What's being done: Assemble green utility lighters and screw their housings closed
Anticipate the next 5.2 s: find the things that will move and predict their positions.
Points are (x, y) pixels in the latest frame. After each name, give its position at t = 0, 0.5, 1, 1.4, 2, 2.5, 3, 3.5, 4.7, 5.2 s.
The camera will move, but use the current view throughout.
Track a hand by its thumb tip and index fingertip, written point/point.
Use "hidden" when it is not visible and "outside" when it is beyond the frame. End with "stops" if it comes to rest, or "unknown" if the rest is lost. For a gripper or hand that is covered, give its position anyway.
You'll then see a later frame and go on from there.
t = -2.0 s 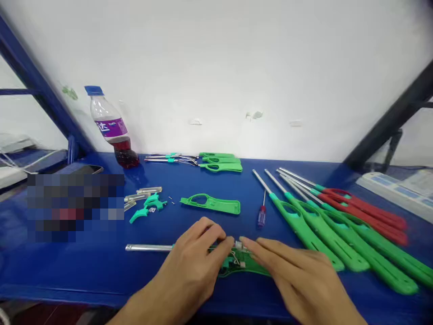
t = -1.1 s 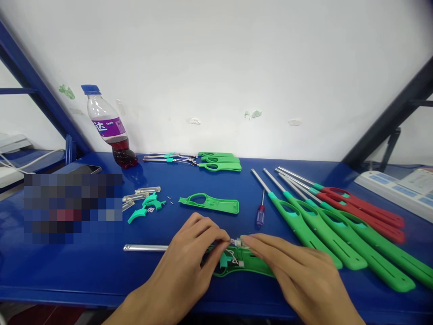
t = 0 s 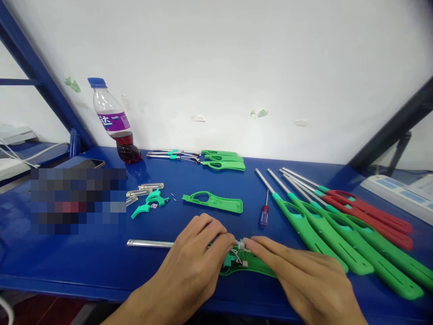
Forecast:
left hand: (222, 243)/(236, 247) (227, 239)/(238, 242) (231, 239)/(240, 243) (211, 238)/(221, 239) (197, 243)/(217, 248) (195, 244)/(212, 259) (222, 268)/(231, 241) (226, 271)/(232, 258) (222, 269)/(235, 262) (227, 270)/(235, 262)
right hand: (282, 255)/(248, 246) (274, 251)/(249, 241) (268, 254)/(249, 242) (268, 252)/(250, 242) (266, 252)/(245, 240) (265, 253)/(243, 240) (258, 257)/(248, 246) (257, 257)/(240, 245) (260, 257)/(239, 244) (267, 250)/(249, 237)

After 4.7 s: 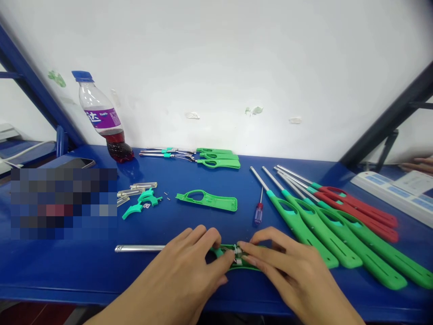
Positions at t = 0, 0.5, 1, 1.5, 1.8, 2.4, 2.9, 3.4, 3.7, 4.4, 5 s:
green housing cover: (208, 201) (208, 201) (208, 201) (210, 200) (208, 200) (213, 207) (237, 235) (238, 240) (234, 251) (233, 256) (233, 256)
left hand: (215, 268)/(229, 260) (221, 269)/(229, 261) (181, 204)/(185, 200) (181, 203)/(191, 196) (184, 210)/(194, 203) (183, 208)/(196, 192) (193, 228)/(211, 221) (192, 234)/(213, 216) (189, 244)/(210, 235) (190, 252)/(210, 253) (183, 247)/(210, 252)
right hand: (254, 255)/(233, 243) (260, 247)/(243, 235) (265, 245)/(249, 233) (265, 246)/(250, 234) (265, 246)/(249, 235) (266, 244)/(250, 231) (271, 241)/(266, 228) (259, 252)/(258, 227) (250, 258)/(248, 241) (246, 263)/(242, 246) (244, 265)/(242, 246)

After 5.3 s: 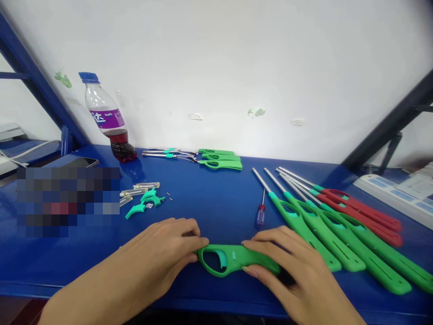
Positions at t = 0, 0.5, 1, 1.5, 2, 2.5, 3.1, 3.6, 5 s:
green lighter body with metal tube: (215, 258) (215, 258) (215, 258) (216, 258) (217, 259) (219, 253) (222, 242) (230, 248) (221, 257)
green housing cover: (236, 257) (236, 257) (236, 257) (236, 257) (237, 258) (238, 254) (241, 244) (250, 251) (244, 261)
left hand: (185, 251)/(209, 258) (184, 253)/(210, 259) (185, 250)/(206, 261) (190, 253)/(202, 256) (172, 256)/(208, 247) (172, 252)/(206, 246) (187, 242)/(202, 234) (183, 243)/(222, 237) (229, 264)/(235, 248)
right hand: (248, 264)/(243, 249) (250, 260)/(244, 247) (248, 261)/(244, 250) (248, 263)/(243, 250) (248, 263)/(242, 251) (249, 263)/(243, 245) (260, 260)/(254, 247) (273, 272)/(266, 254) unknown

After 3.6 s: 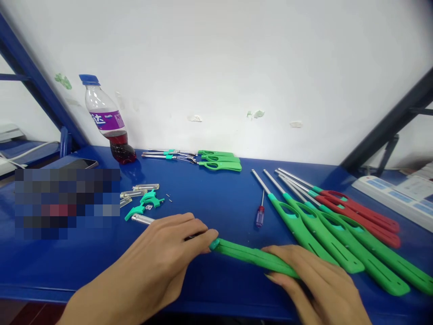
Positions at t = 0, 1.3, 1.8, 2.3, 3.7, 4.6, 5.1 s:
green lighter body with metal tube: (230, 250) (221, 259) (223, 262) (213, 256) (197, 239) stops
green housing cover: (250, 253) (244, 263) (247, 272) (234, 262) (217, 241) stops
small purple-handled screwdriver: (260, 212) (260, 212) (260, 212) (260, 212) (262, 226) (307, 196) (302, 208)
tiny screw: (170, 200) (170, 200) (170, 200) (170, 200) hidden (218, 216) (226, 222)
left hand: (183, 245)/(222, 239) (229, 266)/(235, 250) (224, 255)/(236, 260) (208, 246)/(210, 264) (168, 195)/(169, 204) (213, 213)/(221, 219) (216, 220)/(226, 221)

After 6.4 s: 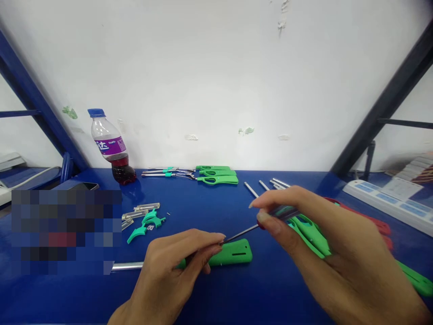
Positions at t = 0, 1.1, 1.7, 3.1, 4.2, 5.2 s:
green lighter body with metal tube: (200, 256) (200, 256) (200, 256) (200, 256) (200, 256) (185, 257)
green housing cover: (219, 257) (219, 257) (219, 257) (219, 257) (219, 257) (206, 255)
small purple-handled screwdriver: (268, 220) (265, 227) (268, 225) (274, 219) (268, 217) (247, 223)
tiny screw: (223, 243) (228, 247) (227, 247) (233, 253) hidden hidden
left hand: (217, 243)/(230, 241) (222, 248)/(236, 245) (215, 245)/(243, 240) (230, 250)/(241, 236) (238, 243)/(253, 229) (222, 258)/(236, 246)
right hand: (265, 218)/(255, 211) (263, 227)/(249, 224) (263, 219)/(252, 213) (268, 214)/(266, 208) (265, 213)/(250, 211) (239, 213)/(228, 210)

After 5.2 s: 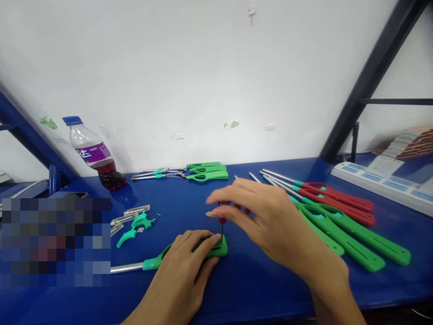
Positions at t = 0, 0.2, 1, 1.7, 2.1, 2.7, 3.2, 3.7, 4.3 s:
right hand: (214, 208)/(205, 206) (223, 203)/(201, 196) (217, 206)/(210, 207) (202, 202)/(221, 211) (212, 188)/(213, 217) (211, 201)/(233, 215) (211, 198)/(211, 205) (214, 206)/(194, 202) (219, 207)/(193, 192)

